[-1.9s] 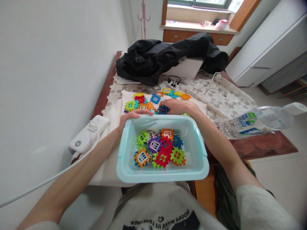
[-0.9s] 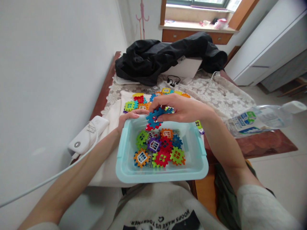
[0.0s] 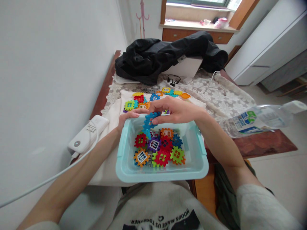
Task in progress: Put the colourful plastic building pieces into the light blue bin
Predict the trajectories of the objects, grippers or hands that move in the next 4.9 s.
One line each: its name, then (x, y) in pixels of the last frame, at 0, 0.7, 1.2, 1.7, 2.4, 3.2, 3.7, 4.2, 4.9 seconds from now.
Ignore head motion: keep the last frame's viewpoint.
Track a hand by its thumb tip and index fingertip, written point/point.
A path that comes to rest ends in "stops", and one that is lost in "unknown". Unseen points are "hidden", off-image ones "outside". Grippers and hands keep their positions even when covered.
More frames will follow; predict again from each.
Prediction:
bunch of blue and red building pieces: (150, 124) (140, 139) stops
bunch of turquoise, blue and orange building pieces: hidden (157, 107) (158, 109) (156, 109) (156, 115) (157, 127) (153, 152) stops
right hand: (151, 126)/(153, 122) (159, 111)/(152, 104) (157, 116)/(156, 112) (157, 115)/(150, 111) unknown

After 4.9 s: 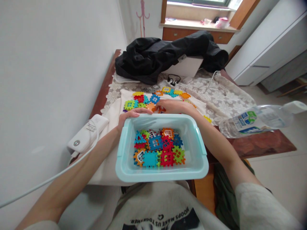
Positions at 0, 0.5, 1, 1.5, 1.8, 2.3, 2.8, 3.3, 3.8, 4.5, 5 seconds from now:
light blue plastic bin: (162, 148) (162, 148) (162, 148) (162, 147) (162, 147) (162, 148) (162, 147) (168, 149) stops
orange piece with white window: (160, 109) (164, 109) (166, 99) (168, 151) stops
bunch of orange, blue and yellow building pieces: hidden (152, 105) (152, 105) (152, 105) (152, 105) (153, 104) (155, 106) (156, 106) (160, 102) (160, 154) (160, 154)
left hand: (138, 116)/(149, 113) (138, 115)/(149, 113) (138, 115)/(150, 114) (139, 115)/(149, 113) (139, 116)/(147, 115) (139, 116)/(147, 115) (139, 115)/(148, 115) (144, 115)/(151, 116) (142, 114)/(158, 114) (143, 120)/(157, 114) (142, 117)/(155, 115)
right hand: (158, 119)/(157, 112) (164, 115)/(162, 112) (164, 106)/(163, 104) (155, 104)/(152, 101) (156, 113)/(150, 105) (153, 110)/(148, 100) (151, 113)/(147, 102) (155, 110)/(149, 106) (156, 104)/(153, 100) (152, 111)/(146, 97) (149, 114)/(145, 112)

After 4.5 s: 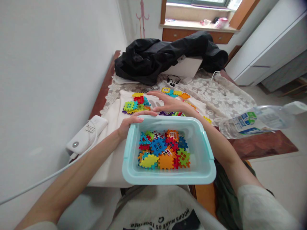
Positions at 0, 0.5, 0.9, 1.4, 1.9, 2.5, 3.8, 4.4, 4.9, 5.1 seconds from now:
bunch of red and orange building pieces: hidden hidden hidden hidden hidden (171, 108) (171, 107) (185, 99) (180, 139) (180, 139)
bunch of turquoise and green building pieces: hidden hidden hidden hidden hidden hidden hidden (148, 107) (144, 103) (142, 101)
left hand: (142, 121)/(155, 115) (141, 118)/(154, 115) (136, 103)/(138, 99) (145, 115)/(148, 102) (153, 108)/(150, 97) (150, 112)/(147, 98) (150, 112)/(152, 105) (147, 111)/(151, 110) (142, 102)/(142, 99) (140, 98)/(137, 93)
right hand: (151, 111)/(145, 97) (148, 115)/(145, 113) (171, 109)/(168, 102) (179, 117)/(174, 108) (164, 116)/(160, 104) (165, 114)/(163, 104) (170, 111)/(166, 101) (185, 101)/(182, 93) (184, 105)/(173, 106) (168, 110)/(166, 105)

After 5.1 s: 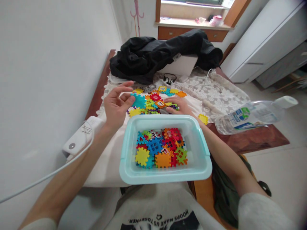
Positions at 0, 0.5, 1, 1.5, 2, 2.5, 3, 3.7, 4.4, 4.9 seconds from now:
bunch of turquoise and green building pieces: (139, 101) (143, 140) (143, 140) (143, 140) (143, 140) (143, 140) (143, 140) hidden hidden hidden
lime green building pieces: hidden hidden (150, 108) (151, 109) (151, 111) (148, 111) (135, 103) (150, 132) stops
bunch of orange window and grey pieces: hidden hidden hidden hidden hidden hidden (164, 112) (162, 111) (183, 98) (180, 136)
left hand: (136, 98)/(133, 93) (142, 104)/(145, 102) (146, 114)/(148, 107) (144, 114)/(149, 107) (145, 114)/(152, 110) (146, 114)/(147, 110) (139, 110)/(136, 101) (145, 108)/(147, 106) (145, 117)/(151, 113) (147, 118)/(152, 111)
right hand: (165, 109)/(163, 104) (163, 113)/(162, 110) (164, 118)/(164, 111) (162, 118)/(160, 111) (162, 118)/(160, 114) (163, 119)/(160, 116) (163, 118)/(160, 113) (163, 117)/(160, 106) (192, 105)/(173, 94) (205, 116)/(174, 119)

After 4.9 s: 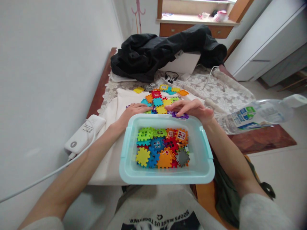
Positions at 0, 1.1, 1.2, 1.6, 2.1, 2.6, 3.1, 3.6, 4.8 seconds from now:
yellow square building piece: hidden (165, 109) (165, 109) (174, 94) (180, 153) stops
bunch of red, yellow and purple building pieces: hidden hidden hidden hidden hidden hidden hidden (136, 108) (146, 133)
bunch of green and purple building pieces: hidden hidden hidden hidden hidden hidden hidden (173, 108) (169, 137)
left hand: (147, 117)/(153, 110) (145, 124)/(151, 119) (146, 123)/(154, 116) (143, 119)/(149, 111) (144, 112)/(148, 106) (142, 110)/(146, 106) (139, 110)/(144, 105) (141, 106)/(136, 111) (145, 100)/(153, 110)
right hand: (208, 115)/(175, 118) (165, 118)/(162, 111) (165, 118)/(162, 111) (175, 100)/(175, 96) (198, 111)/(177, 108) (169, 112)/(166, 102) (167, 109)/(168, 107) (168, 108)/(176, 113) (173, 136)/(168, 134)

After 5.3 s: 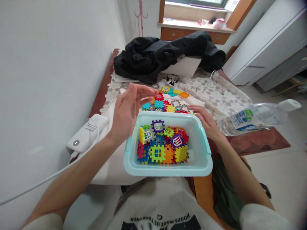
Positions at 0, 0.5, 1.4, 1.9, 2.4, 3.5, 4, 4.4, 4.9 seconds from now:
bunch of red, yellow and green building pieces: hidden hidden hidden hidden hidden (178, 104) (184, 102) (208, 91) (168, 139)
bunch of blue building pieces: hidden hidden (149, 106) (150, 107) (148, 107) (142, 105) (140, 103) (144, 107) (144, 108)
left hand: (133, 80)/(150, 94) (142, 104)/(144, 103) (148, 112)/(152, 102) (146, 114)/(151, 104) (147, 113)/(151, 101) (146, 109)/(146, 102) (145, 106)/(143, 101) (147, 109)/(148, 107) (146, 107)/(148, 108)
right hand: (196, 115)/(188, 111) (184, 129)/(179, 116) (168, 114)/(163, 103) (169, 115)/(164, 107) (169, 114)/(165, 104) (174, 104)/(174, 100) (182, 97)/(184, 96) (211, 83)/(212, 84) (211, 114)/(184, 99)

